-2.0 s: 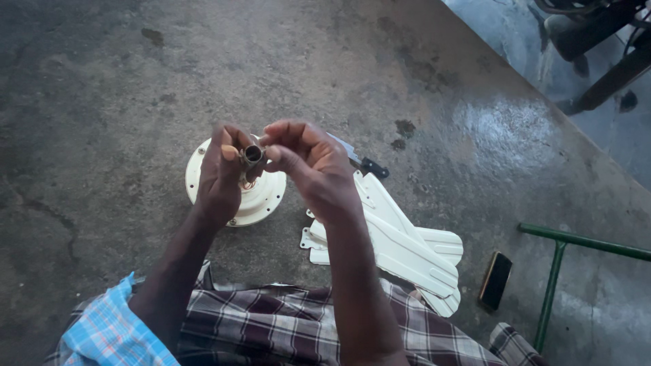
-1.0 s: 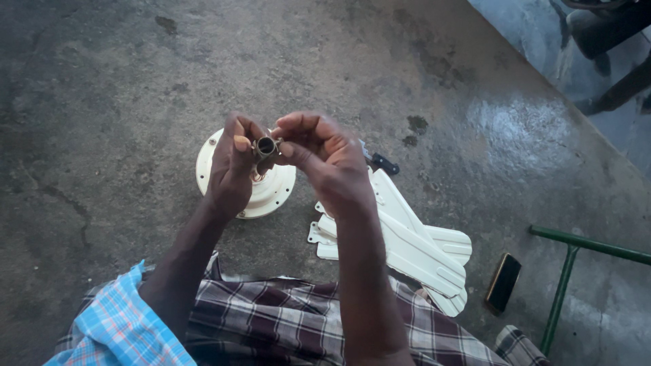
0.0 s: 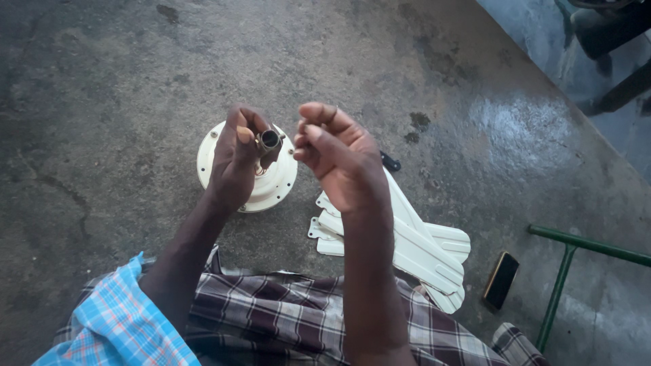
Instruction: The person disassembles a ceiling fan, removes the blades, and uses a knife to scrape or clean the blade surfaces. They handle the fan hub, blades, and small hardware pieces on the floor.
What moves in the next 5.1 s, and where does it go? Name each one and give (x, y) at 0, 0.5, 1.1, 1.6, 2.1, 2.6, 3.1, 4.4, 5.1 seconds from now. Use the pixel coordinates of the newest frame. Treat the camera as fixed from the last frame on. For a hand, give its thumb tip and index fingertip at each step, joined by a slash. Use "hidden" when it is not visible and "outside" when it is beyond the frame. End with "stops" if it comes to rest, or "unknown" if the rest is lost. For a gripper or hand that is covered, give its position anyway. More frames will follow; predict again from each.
metal clamp bracket with bolt: (267, 141) (267, 138) (262, 138) (264, 136) (267, 145) (270, 149) (271, 148) (266, 152) (253, 157)
small metal nut: (304, 128) hidden hidden hidden (337, 156) hidden hidden hidden hidden
left hand: (241, 133)/(263, 133) (235, 131)/(263, 125) (228, 134)/(261, 124) (259, 161)/(261, 129) (286, 161)/(266, 133) (282, 173)/(266, 126) (273, 168)/(264, 133) (266, 163)/(258, 137) (264, 168)/(249, 152)
right hand: (311, 132)/(304, 112) (319, 147)/(313, 126) (347, 154)/(342, 147) (351, 153)/(348, 146) (345, 155)/(342, 150) (314, 159)/(310, 152) (304, 144)/(302, 142) (286, 149)/(279, 139) (316, 138)/(309, 126)

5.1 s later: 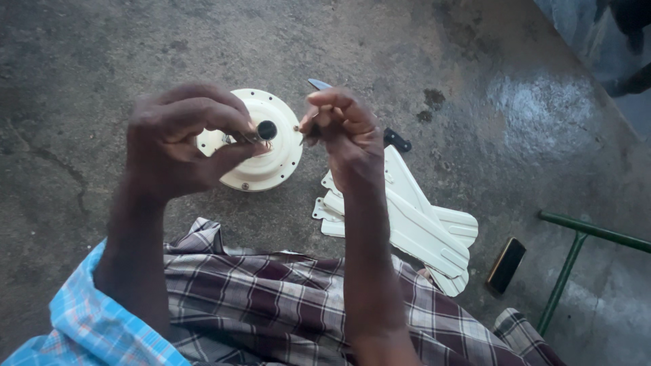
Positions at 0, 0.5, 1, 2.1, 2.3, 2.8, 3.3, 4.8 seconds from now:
metal clamp bracket with bolt: (250, 135) (237, 138) (284, 175) (296, 167) (293, 158) (286, 147) (309, 154) (285, 94)
left hand: (262, 148)/(246, 130) (246, 155)/(231, 139) (276, 187)/(276, 175) (293, 177)/(299, 156) (294, 174)/(304, 150) (296, 152)/(289, 139) (320, 158)/(306, 151) (238, 163)/(205, 138)
right hand: (319, 116)/(312, 102) (311, 127)/(306, 110) (323, 150)/(311, 139) (314, 159)/(302, 151) (305, 149)/(295, 146) (321, 151)/(303, 140) (324, 157)/(322, 146) (286, 95)/(285, 97)

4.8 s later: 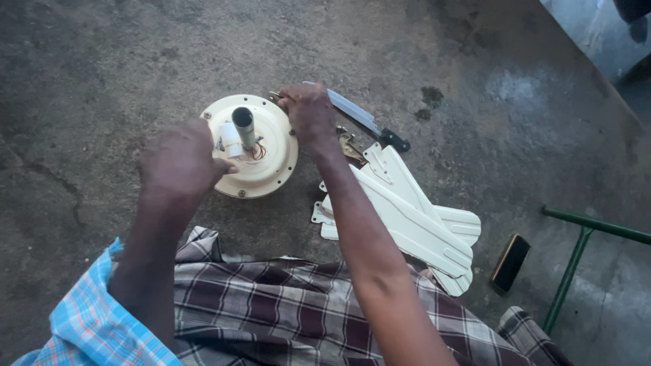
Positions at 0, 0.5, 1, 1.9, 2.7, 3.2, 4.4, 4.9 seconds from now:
cream ceiling fan motor with downrod: (246, 146) (244, 144) (234, 146) (188, 135) (193, 139) stops
left hand: (235, 172)/(201, 148) (228, 177)/(201, 126) (233, 174)/(195, 111) (200, 152)/(181, 117) (302, 176)/(293, 168) (302, 167)/(295, 157) (290, 158)/(287, 152) (309, 185)/(303, 167)
right hand: (281, 100)/(280, 102) (289, 157)/(290, 139) (272, 167)/(279, 142) (227, 162)/(235, 135) outside (305, 226)/(305, 228) (293, 234)/(294, 237) (353, 172)/(353, 170)

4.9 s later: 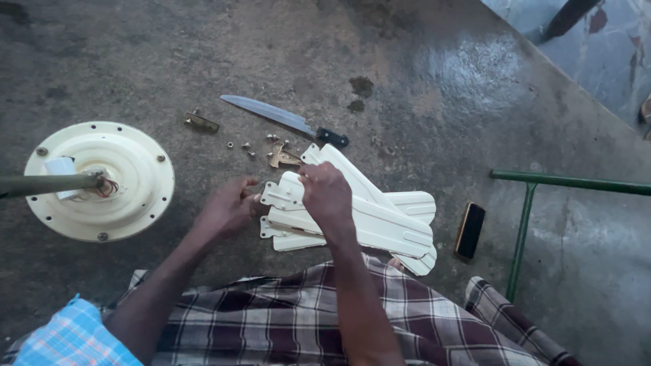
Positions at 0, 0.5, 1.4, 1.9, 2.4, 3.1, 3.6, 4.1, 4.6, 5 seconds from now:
left hand: (261, 198)/(253, 181) (245, 188)/(246, 179) (245, 191)/(250, 179) (249, 174)/(255, 171) (253, 172)/(258, 167) (273, 190)/(280, 185) (267, 200)/(279, 193) (244, 191)/(250, 183) (244, 193)/(253, 186) (245, 195)/(255, 187)
right hand: (302, 178)/(302, 176) (300, 182)/(303, 178) (297, 186)/(299, 182) (271, 192)/(267, 182) (253, 209)/(259, 179) (289, 192)/(297, 174) (304, 194)/(302, 173) (314, 187)/(313, 174) (311, 188)/(311, 177) (313, 191)/(315, 188)

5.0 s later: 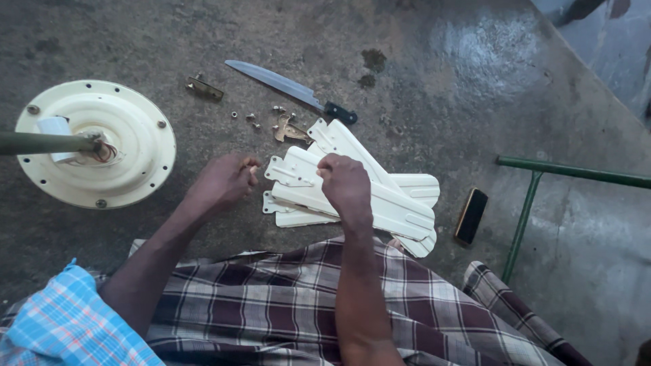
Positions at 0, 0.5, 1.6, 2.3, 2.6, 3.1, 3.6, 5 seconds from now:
black-handled kitchen knife: (293, 90) (293, 90) (293, 90) (290, 90) (292, 91) (304, 84) (316, 84) (321, 134)
white fan blade: (356, 194) (356, 194) (345, 193) (346, 195) (347, 197) (366, 216) stops
left hand: (247, 171)/(258, 164) (253, 177)/(262, 170) (260, 181)/(266, 168) (260, 179)/(267, 169) (257, 177)/(265, 166) (259, 168)/(253, 155) (255, 139)/(232, 125) (237, 140)/(241, 149)
right hand: (318, 170)/(321, 168) (315, 170)/(316, 169) (343, 150)/(347, 140) (345, 123)/(344, 109) (341, 123)/(344, 106) (362, 113)/(369, 97) (392, 114)/(401, 96) (395, 149)/(403, 124)

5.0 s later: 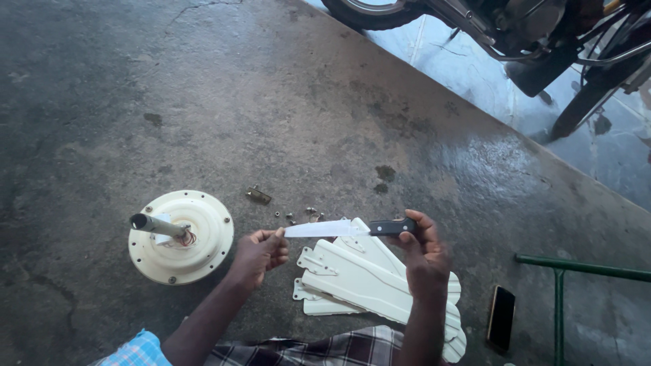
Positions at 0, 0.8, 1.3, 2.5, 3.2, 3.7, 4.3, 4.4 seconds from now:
black-handled kitchen knife: (351, 228) (363, 235) (363, 236) (359, 256) (392, 268) (371, 250) (353, 243) (350, 242)
white fan blade: (374, 285) (374, 285) (374, 285) (374, 285) (373, 280) (368, 272) (361, 269) (360, 269)
left hand: (280, 230)/(282, 238) (298, 247)/(296, 257) (298, 248)/(294, 259) (301, 251)/(296, 263) (319, 265)/(314, 271) (312, 256)/(312, 251) (302, 245)/(299, 242) (302, 248)/(297, 241)
right hand: (402, 232)/(407, 213) (387, 236)/(427, 204) (382, 238)/(425, 208) (385, 274)/(421, 237) (413, 292)/(481, 278) (384, 260)/(415, 245) (369, 253)/(394, 234) (367, 253)/(392, 234)

